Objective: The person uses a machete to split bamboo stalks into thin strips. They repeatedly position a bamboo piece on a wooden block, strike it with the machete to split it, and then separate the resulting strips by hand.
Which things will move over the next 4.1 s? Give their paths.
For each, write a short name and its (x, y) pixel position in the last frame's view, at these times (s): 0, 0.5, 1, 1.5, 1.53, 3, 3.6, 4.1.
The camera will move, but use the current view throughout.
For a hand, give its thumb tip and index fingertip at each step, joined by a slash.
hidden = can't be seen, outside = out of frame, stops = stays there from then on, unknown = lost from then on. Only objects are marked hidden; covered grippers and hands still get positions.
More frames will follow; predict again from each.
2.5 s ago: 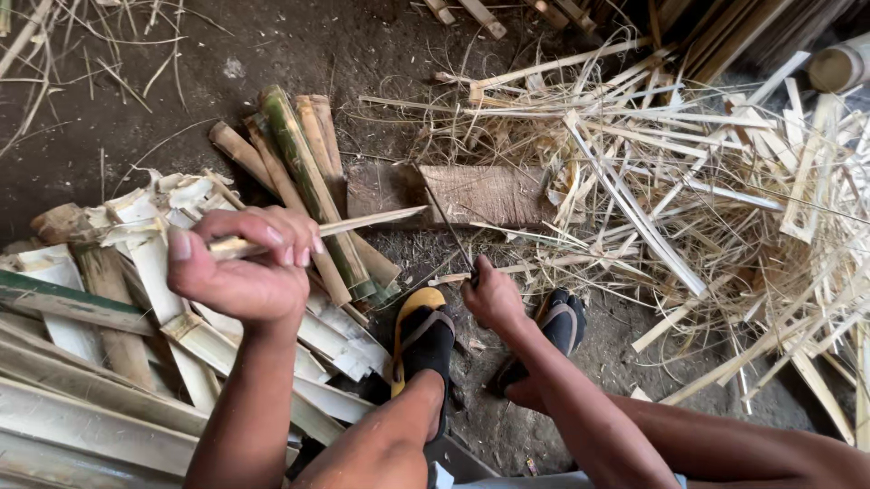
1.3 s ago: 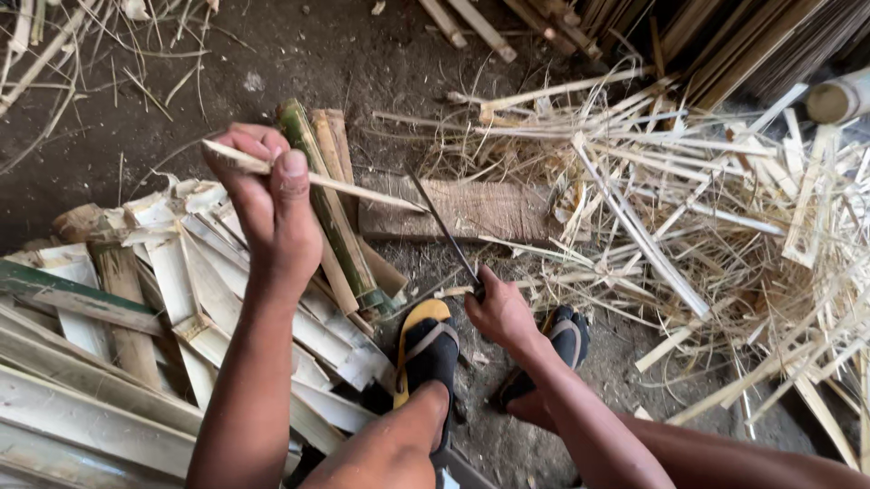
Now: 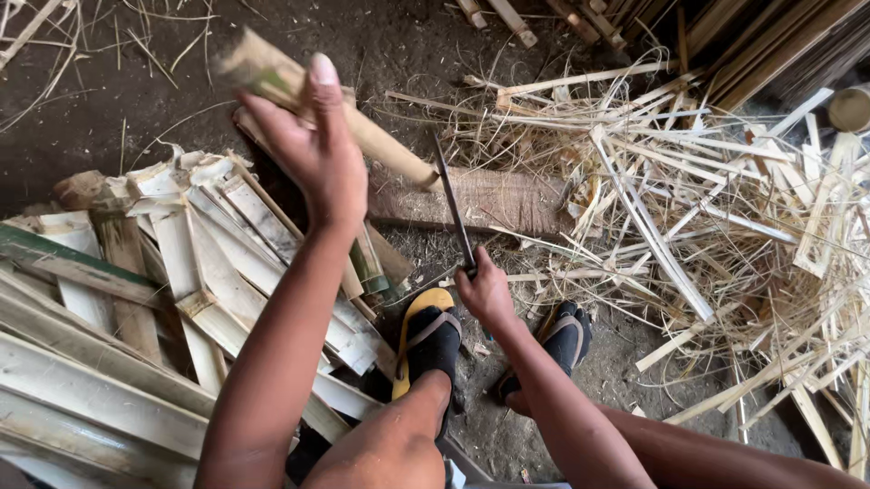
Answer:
machete: (455, 212) (437, 199) (458, 226) (392, 244) (389, 245) (439, 210) (452, 201) (465, 221)
narrow tan bamboo slat: (347, 120) (321, 102) (319, 116) (311, 205) stops
wide bamboo slat with pale inner face: hidden hidden hidden hidden hidden (332, 121) (379, 137) (373, 160)
left hand: (326, 82)/(295, 69) (370, 139)/(350, 113) (370, 144)/(369, 155) (320, 185)/(314, 178) (314, 189)/(309, 180) (369, 133)/(366, 117) (396, 116)/(396, 108) (419, 159)/(406, 153)
right hand: (463, 273)/(466, 273) (458, 272)/(472, 269) (467, 280)/(477, 278) (413, 307)/(427, 300) (412, 309)/(426, 300) (447, 278)/(463, 273) (453, 254)/(458, 250) (466, 279)/(478, 269)

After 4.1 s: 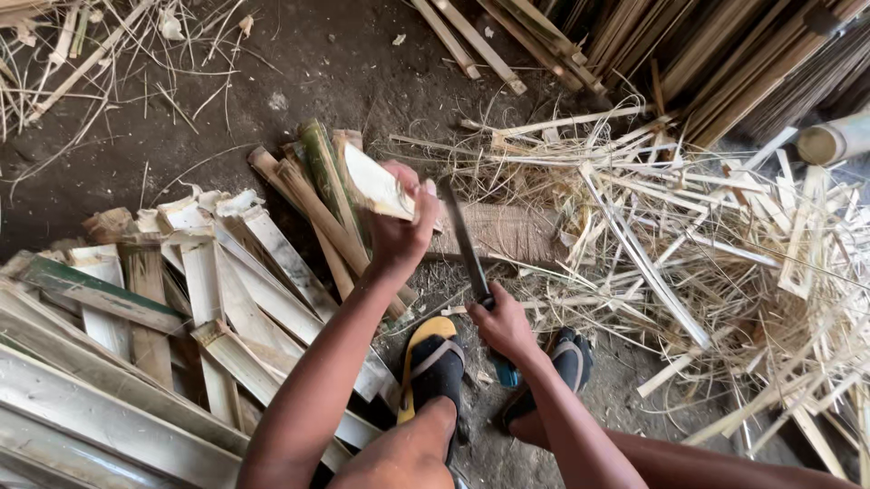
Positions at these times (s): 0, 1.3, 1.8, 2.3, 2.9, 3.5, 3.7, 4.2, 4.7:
machete: (468, 249) (500, 170) (519, 166) (535, 179) (530, 162) (498, 187) (467, 223) (450, 243) (447, 224)
wide bamboo slat with pale inner face: (385, 190) (471, 228) (488, 223) (496, 231) (494, 231) (469, 224) (455, 189) (469, 185) (416, 207)
left hand: (426, 189)/(415, 183) (491, 232)/(467, 218) (488, 225)/(472, 218) (487, 228)/(470, 222) (484, 230)/(466, 219) outside/(470, 33) (455, 75)/(431, 103) (433, 127)/(422, 141) (388, 161)/(383, 165)
right hand: (470, 304)/(481, 295) (506, 344)/(515, 328) (521, 324)/(546, 323) (540, 339)/(563, 335) (555, 348)/(565, 327) (542, 306)/(551, 292) (484, 265)/(493, 262) (466, 276)/(473, 262) (450, 286)/(458, 270)

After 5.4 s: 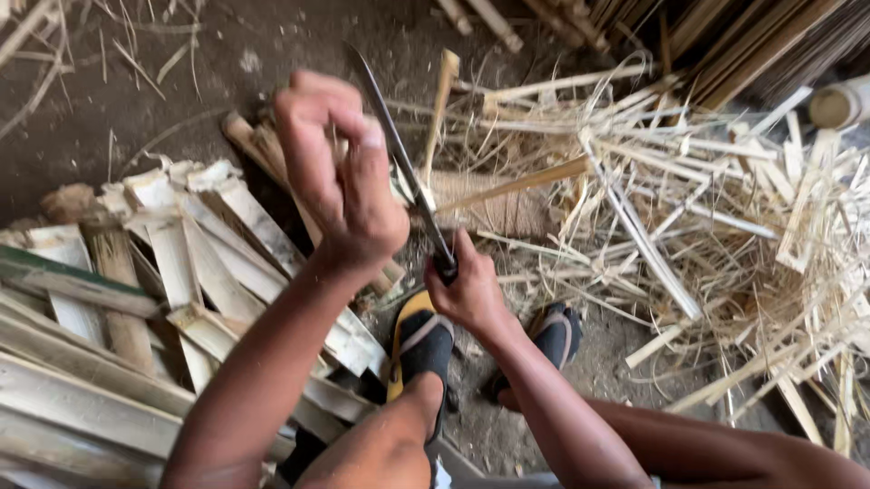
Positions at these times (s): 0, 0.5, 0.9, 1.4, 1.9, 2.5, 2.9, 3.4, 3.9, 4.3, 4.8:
machete: (406, 170) (437, 225) (402, 249) (369, 282) (426, 239) (435, 226) (382, 228) (421, 231) (445, 231) (469, 226) (465, 244)
wide bamboo slat with pale inner face: (394, 187) (383, 218) (379, 243) (376, 227) (360, 227) (356, 224) (374, 249) (358, 239) (357, 227) (345, 206) (381, 227)
left hand: (365, 137)/(355, 144) (349, 189)/(322, 188) (338, 260)/(302, 264) (309, 238)/(272, 252) (301, 231)/(266, 240) (296, 231)/(249, 236) (326, 276)/(281, 283) (295, 254)/(245, 259) (289, 231)/(236, 224) (248, 183)/(235, 170) (301, 228)/(313, 216)
right hand: (433, 264)/(445, 254) (450, 277)/(459, 261) (430, 330)/(445, 311) (425, 374)/(431, 351) (442, 284)/(452, 269) (448, 287)/(460, 273) (420, 325)/(436, 309) (445, 294)/(448, 291) (457, 281)/(463, 270) (478, 286)/(482, 268) (476, 301)/(488, 297)

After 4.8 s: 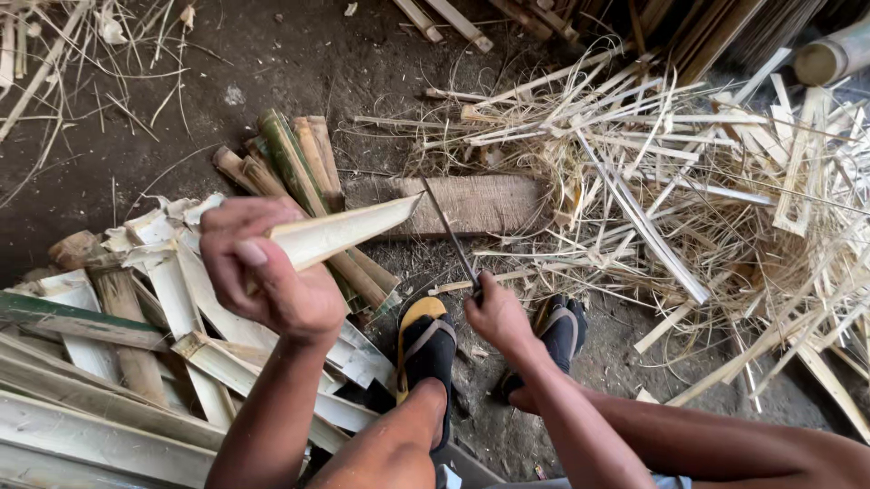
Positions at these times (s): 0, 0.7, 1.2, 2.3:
machete: (451, 238) (384, 236) (433, 233) (330, 248)
wide bamboo slat with pale inner face: (340, 231) (318, 234) (301, 232) (287, 234)
left hand: (254, 241)/(271, 227) (221, 250)/(240, 236) (168, 245)/(204, 235) (174, 250)/(209, 243)
right hand: (467, 293)/(480, 287) (405, 295)/(421, 281) (440, 269)/(445, 262) (427, 333)/(437, 313)

